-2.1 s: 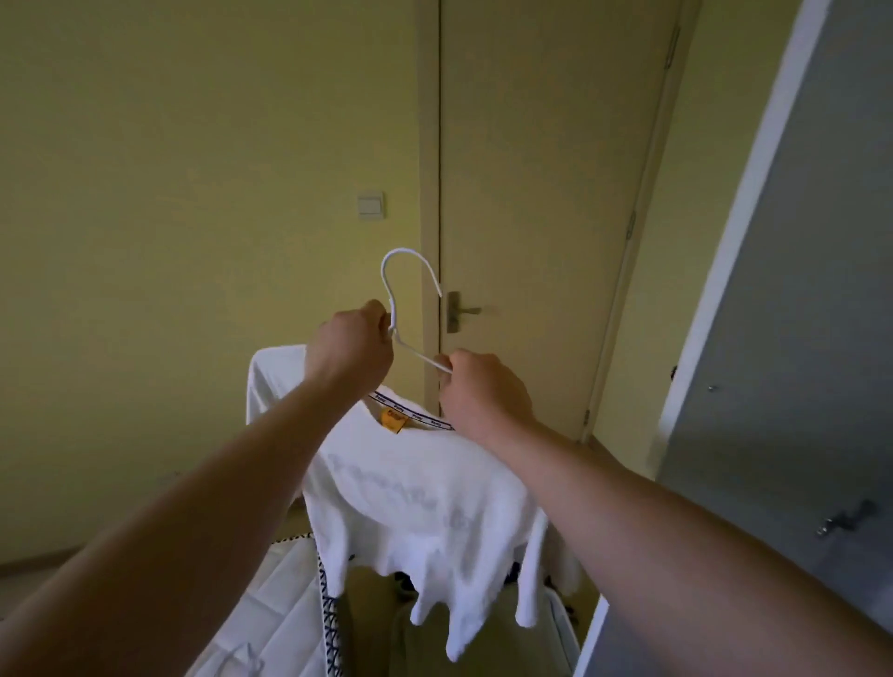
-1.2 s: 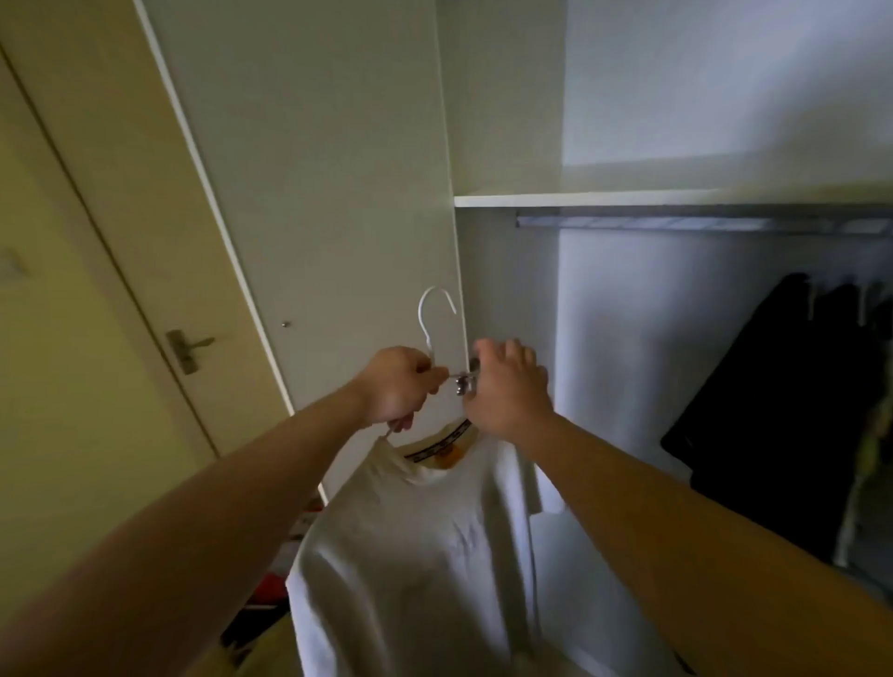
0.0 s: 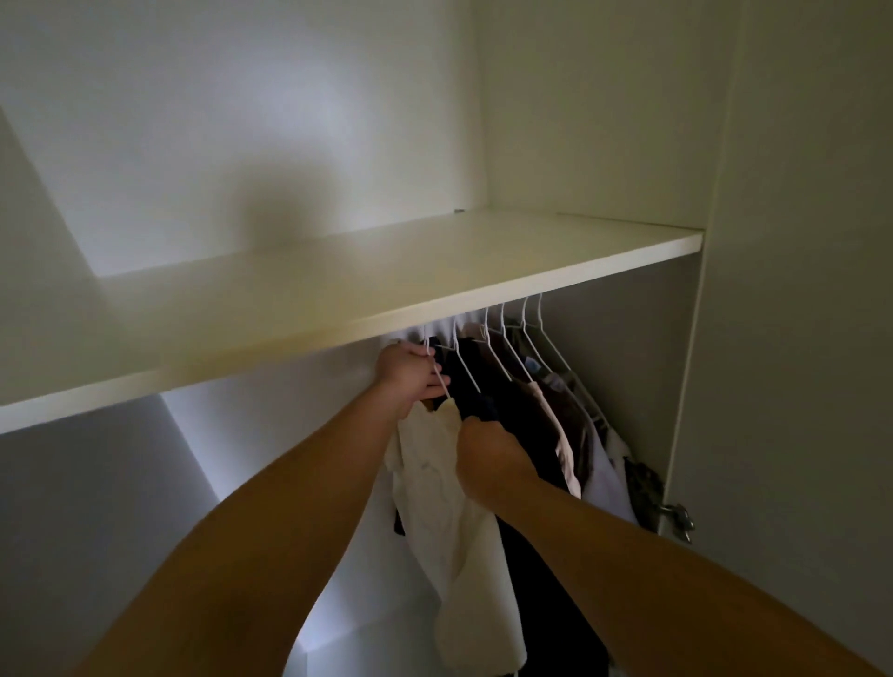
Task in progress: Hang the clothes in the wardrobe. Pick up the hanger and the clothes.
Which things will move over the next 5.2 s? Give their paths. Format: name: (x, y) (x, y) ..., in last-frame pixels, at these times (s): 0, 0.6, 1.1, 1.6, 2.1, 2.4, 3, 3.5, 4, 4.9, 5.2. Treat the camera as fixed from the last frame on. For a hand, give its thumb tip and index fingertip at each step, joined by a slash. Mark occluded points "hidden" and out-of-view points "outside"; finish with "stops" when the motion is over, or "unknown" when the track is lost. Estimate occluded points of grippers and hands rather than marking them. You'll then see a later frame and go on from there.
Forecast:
white T-shirt: (453, 523) (460, 521) (487, 574) hidden hidden hidden hidden hidden hidden hidden hidden
white wire hanger: (428, 355) (433, 358) (450, 384) hidden hidden hidden hidden hidden hidden hidden hidden
left hand: (430, 365)/(435, 356) (437, 372)/(440, 374) (344, 525)/(349, 525) unknown
right hand: (470, 448)/(469, 436) (480, 425)/(483, 424) (413, 487)/(417, 516) unknown

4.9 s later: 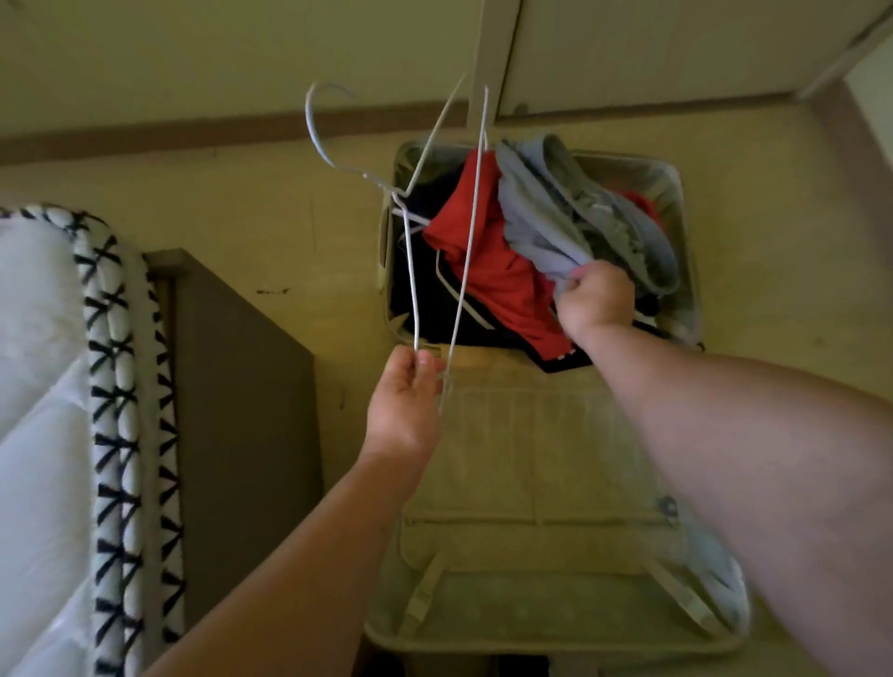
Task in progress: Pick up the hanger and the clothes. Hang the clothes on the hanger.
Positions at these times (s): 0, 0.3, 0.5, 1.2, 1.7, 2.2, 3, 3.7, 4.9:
white wire hanger: (435, 216) outside hidden hidden hidden hidden hidden hidden hidden
gray shorts: (579, 216) (689, 83) hidden hidden hidden hidden hidden hidden hidden
left hand: (423, 348)/(443, 364) (292, 140)/(333, 204) unknown
right hand: (574, 281)/(576, 276) (758, 44)/(723, 1) unknown

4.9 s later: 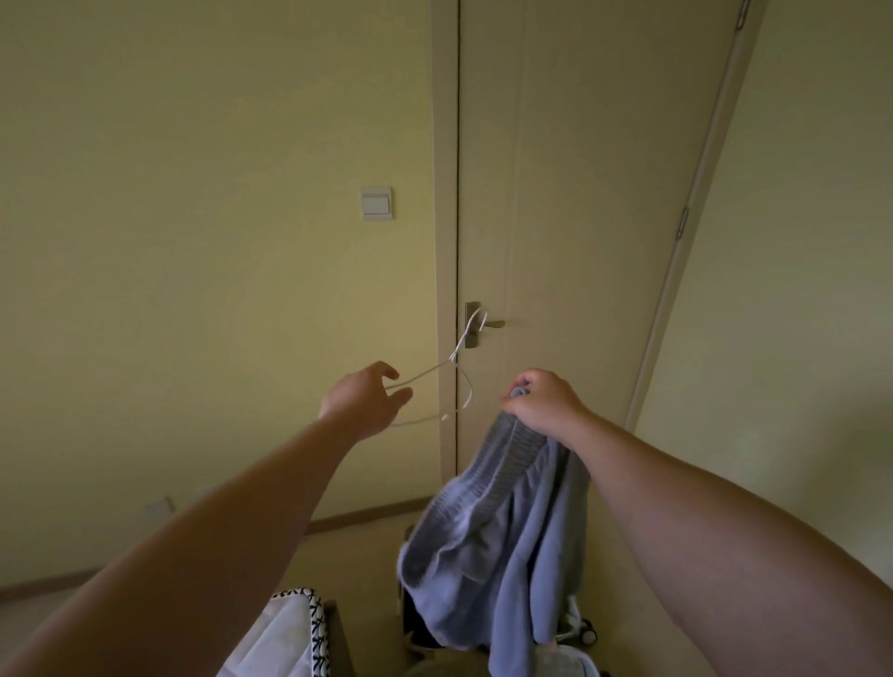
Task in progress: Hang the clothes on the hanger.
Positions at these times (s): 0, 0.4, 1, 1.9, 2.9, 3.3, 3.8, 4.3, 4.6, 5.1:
white wire hanger: (444, 380) (485, 386) (490, 297) (507, 236) (488, 360) (454, 366) (426, 357) (429, 367) (431, 376) (437, 397)
gray shorts: (505, 537) (581, 573) (501, 538) (455, 508) (442, 494) (428, 513) (442, 478) (446, 487) (437, 505) (442, 529)
left hand: (413, 388)/(398, 376) (408, 344)/(400, 350) (433, 425)/(449, 423) (347, 433)/(361, 425) (297, 362)/(334, 362) (368, 369)/(386, 379) (371, 359)/(367, 376) (379, 365)/(381, 380) (380, 374)/(384, 377) (373, 414)/(372, 404)
right hand: (500, 400)/(508, 397) (533, 425)/(546, 390) (512, 364)/(513, 389) (499, 310)/(492, 340) (538, 385)/(532, 381) (513, 385)/(507, 378) (558, 364)/(545, 363) (512, 356)/(505, 371) (492, 379)/(508, 390) (520, 398)/(516, 388)

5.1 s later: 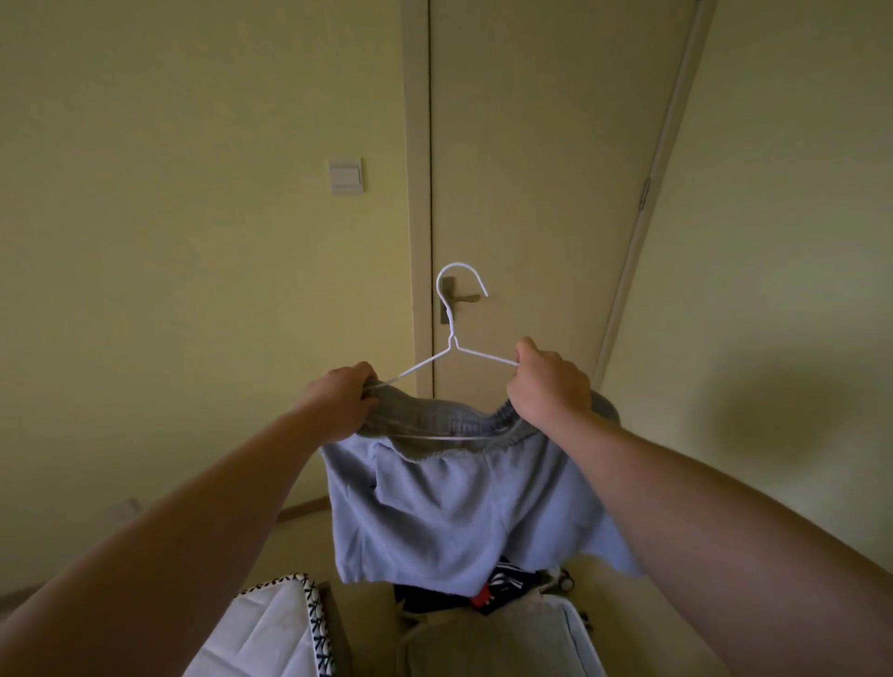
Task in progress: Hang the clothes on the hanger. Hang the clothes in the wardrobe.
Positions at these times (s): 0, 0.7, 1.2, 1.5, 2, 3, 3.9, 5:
white wire hanger: (453, 374) (439, 461) outside hidden hidden hidden hidden hidden
gray shorts: (460, 503) (492, 636) outside hidden outside outside hidden hidden
left hand: (377, 396)/(373, 385) (368, 401)/(367, 402) outside outside outside unknown
right hand: (527, 370)/(522, 360) (530, 488)/(509, 477) outside outside unknown

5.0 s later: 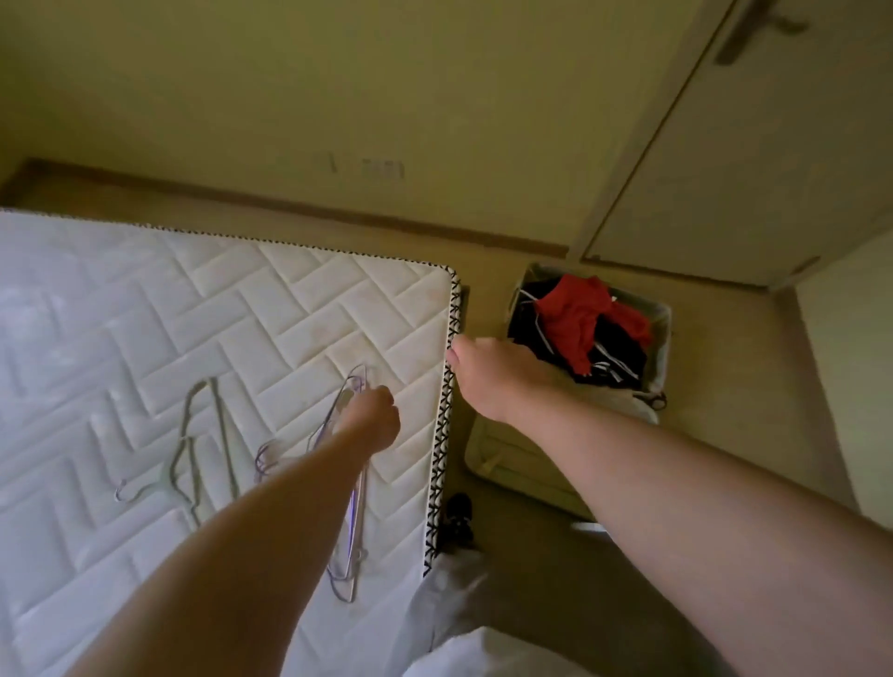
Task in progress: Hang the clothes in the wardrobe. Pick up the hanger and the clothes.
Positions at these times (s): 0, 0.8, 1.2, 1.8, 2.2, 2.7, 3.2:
pink wire hanger: (328, 472) (324, 458) (319, 454) (385, 379) (463, 321) (537, 276) (517, 270)
left hand: (388, 406)/(387, 405) (309, 496)/(303, 500) (301, 500)/(305, 498) (357, 411)/(352, 401) (434, 377)/(435, 388) (488, 296)/(481, 308) (479, 299)/(475, 311)
right hand: (454, 343)/(462, 355) (358, 457)/(356, 453) (355, 455)/(353, 454) (414, 401)/(423, 389) (486, 351)/(496, 339) (546, 316)/(553, 319) (548, 357)/(556, 349)

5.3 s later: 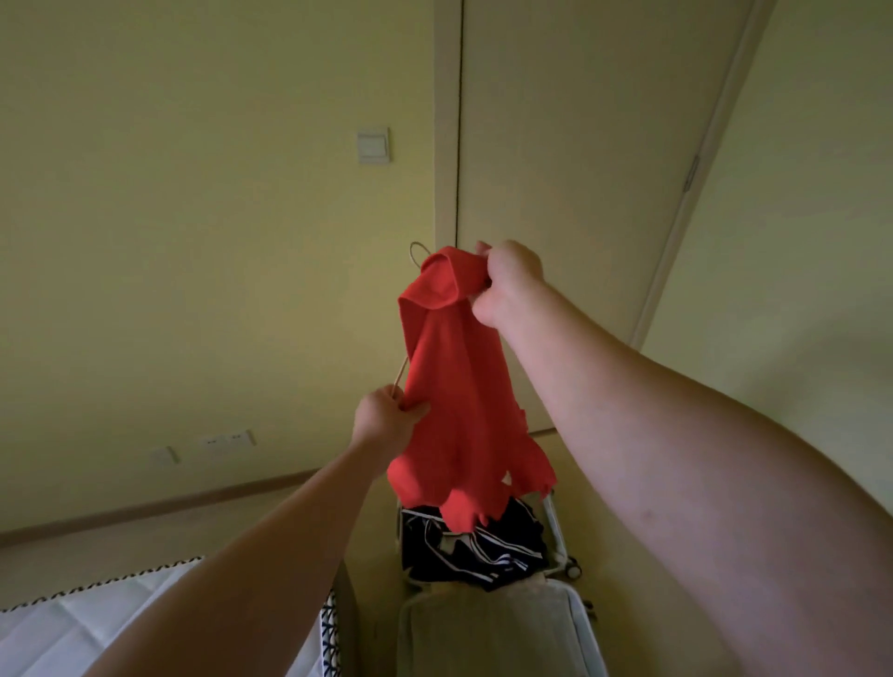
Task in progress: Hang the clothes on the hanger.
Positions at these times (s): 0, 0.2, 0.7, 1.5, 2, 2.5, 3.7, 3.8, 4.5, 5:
pink wire hanger: (403, 368) (414, 325) (462, 199) (426, 246) (424, 291) (418, 293) (452, 337) (448, 330) (503, 292) (549, 297)
red shirt: (460, 398) (464, 389) (437, 414) (441, 453) (493, 448) (492, 399) (508, 477) (502, 480) (473, 445) (496, 443)
left hand: (430, 412)/(397, 412) (418, 362)/(407, 367) (428, 305)/(428, 298) (427, 296)/(395, 319) (444, 368)/(416, 348) (406, 316)/(420, 343) (432, 201)/(397, 221) (426, 189)/(398, 211) (437, 285)/(432, 312) (485, 437)/(468, 411)
right hand: (484, 262)/(474, 246) (506, 249)/(501, 230) (484, 445)/(481, 431) (477, 320)/(463, 331) (505, 331)/(494, 326) (516, 315)/(513, 314) (503, 344)/(499, 350) (484, 345)/(486, 349) (509, 305)/(499, 327) (516, 291)/(512, 298)

